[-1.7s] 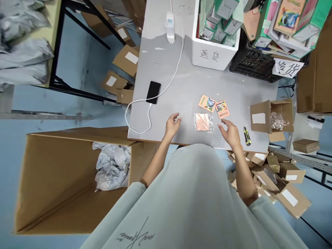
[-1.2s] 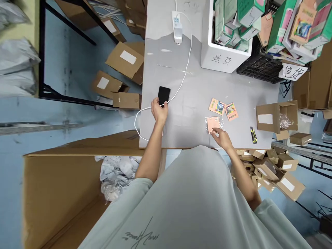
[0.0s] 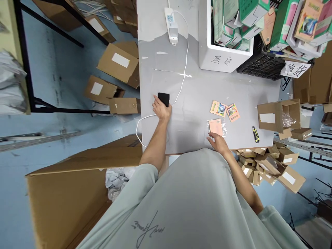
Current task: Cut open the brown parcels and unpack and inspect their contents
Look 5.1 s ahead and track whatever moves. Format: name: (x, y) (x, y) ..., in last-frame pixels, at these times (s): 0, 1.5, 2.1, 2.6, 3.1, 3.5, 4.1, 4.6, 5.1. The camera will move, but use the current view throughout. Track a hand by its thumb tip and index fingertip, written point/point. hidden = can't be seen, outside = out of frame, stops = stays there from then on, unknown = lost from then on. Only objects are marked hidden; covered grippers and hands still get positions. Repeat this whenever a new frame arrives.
orange booklet with dark cover picture: (216, 127) (216, 127) (216, 127) (216, 127) (217, 129) (227, 130) (226, 130) (232, 135) (235, 137)
clear plastic sleeve: (217, 127) (217, 127) (217, 127) (217, 128) (216, 128) (225, 130) (226, 129) (231, 134) (232, 135)
left hand: (169, 105)/(155, 96) (173, 109)/(160, 95) (176, 117)/(163, 106) (203, 134)/(200, 125) (216, 130)/(211, 127) (224, 134)/(219, 134) (220, 131)/(214, 131) (224, 134)/(219, 134) (227, 137)/(220, 136)
right hand: (208, 138)/(207, 135) (207, 140)/(206, 136) (209, 140)/(208, 136) (225, 135)/(225, 132) (222, 131)/(221, 130) (233, 131)/(231, 131) (244, 131)/(243, 132) (245, 135)/(239, 133) (241, 139)/(237, 134)

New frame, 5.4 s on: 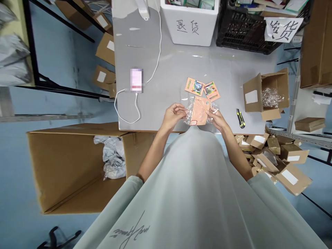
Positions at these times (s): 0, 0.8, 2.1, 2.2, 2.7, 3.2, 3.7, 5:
orange booklet with dark cover picture: (200, 111) (200, 110) (195, 119) (196, 118) (197, 117) (193, 110) (198, 113) (211, 109)
clear plastic sleeve: (200, 112) (202, 110) (196, 119) (195, 118) (197, 117) (193, 109) (199, 115) (200, 116)
left hand: (188, 112)/(184, 110) (188, 107)/(189, 113) (193, 119)/(192, 115) (190, 116)/(191, 116) (195, 113)/(197, 115) (182, 107)/(183, 109) (197, 109)/(197, 111) (181, 112)/(181, 111)
right hand: (205, 111)/(205, 109) (215, 106)/(213, 109) (195, 120)/(197, 123) (198, 119)/(200, 123) (201, 120)/(199, 118) (208, 107)/(209, 111) (207, 112)/(209, 113) (219, 115)/(219, 114)

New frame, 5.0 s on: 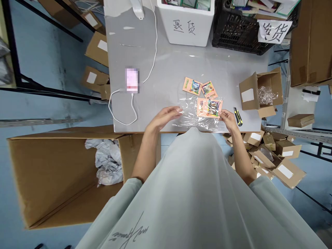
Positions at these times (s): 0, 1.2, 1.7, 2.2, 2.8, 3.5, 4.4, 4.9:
orange booklet with dark cover picture: (210, 108) (183, 112) (183, 112) (181, 111) (181, 111) (181, 111) (182, 112) (187, 105)
clear plastic sleeve: (200, 114) (208, 114) (210, 123) (232, 124) (293, 95) (270, 93) (272, 83) (272, 83)
left hand: (181, 111)/(181, 109) (179, 116)/(177, 117) (195, 124)/(192, 107) (217, 127)/(221, 112) (264, 99)/(263, 94) (254, 96)/(255, 94) (177, 116)/(174, 113) (182, 100)/(187, 104)
right hand: (218, 112)/(218, 113) (222, 109)/(222, 112) (229, 121)/(230, 123) (232, 127)/(232, 129) (251, 110)/(251, 109) (248, 104)/(247, 104) (189, 114)/(190, 113) (196, 114)/(196, 114)

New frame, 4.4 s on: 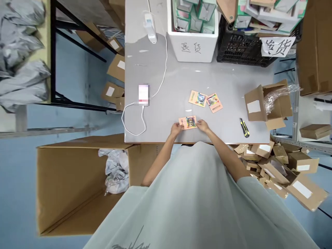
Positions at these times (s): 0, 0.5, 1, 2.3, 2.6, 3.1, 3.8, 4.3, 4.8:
orange booklet with dark cover picture: (188, 122) (193, 118) (202, 115) (202, 118) (201, 118) (198, 119) (207, 128) (211, 129) (207, 125)
left hand: (183, 126)/(181, 123) (188, 113)/(192, 116) (200, 120)/(197, 117) (191, 119)/(195, 115) (190, 120)/(194, 115) (192, 116)/(203, 115) (202, 125)/(200, 121) (203, 125)/(204, 121) (203, 117)/(201, 118)
right hand: (195, 124)/(195, 123) (202, 126)/(201, 125) (200, 129)/(204, 122) (220, 122)/(212, 119) (219, 122)/(211, 119) (196, 137)/(195, 126) (206, 131)/(205, 123) (215, 121)/(210, 121) (212, 122)/(205, 125)

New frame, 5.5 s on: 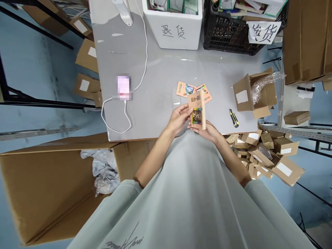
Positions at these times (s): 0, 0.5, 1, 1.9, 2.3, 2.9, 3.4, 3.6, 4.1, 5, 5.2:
orange booklet with dark cover picture: (197, 110) (203, 101) (243, 35) outside stops
orange booklet with colorful cover picture: (204, 91) (204, 91) (204, 91) (203, 91) (203, 92) (190, 103) (188, 112) (190, 113) (183, 115) (198, 116) (199, 118)
left hand: (193, 108)/(193, 106) (199, 98)/(195, 95) (222, 56)/(218, 54) (192, 97)/(189, 97) (190, 105)/(187, 104) (188, 109)/(182, 105) (189, 115)/(183, 104) (194, 120)/(188, 111) (172, 104)/(191, 109) (190, 118)/(188, 120) (192, 119)/(187, 117)
right hand: (197, 117)/(193, 119) (210, 109)/(207, 109) (249, 46)/(240, 55) (202, 98)/(208, 94) (201, 99)/(205, 99) (203, 106)/(204, 98) (198, 110)/(197, 108) (194, 113)/(190, 111) (182, 128)/(180, 121) (198, 118)/(199, 118) (199, 119)/(199, 117)

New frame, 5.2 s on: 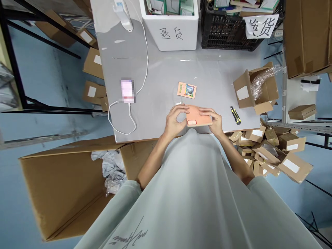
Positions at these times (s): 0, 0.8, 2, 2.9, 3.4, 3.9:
orange booklet with colorful cover picture: (199, 116) (191, 108) (206, 92) outside outside outside
orange booklet with blue cover picture: (187, 90) (187, 90) (187, 90) (187, 90) (186, 87) (187, 98)
left hand: (192, 116)/(188, 115) (184, 107)/(181, 102) (202, 102)/(203, 91) outside (181, 85)/(176, 81) unknown
right hand: (199, 116)/(199, 115) (200, 110)/(196, 114) (213, 102)/(211, 105) outside (207, 80)/(208, 80) (189, 97)/(192, 98)

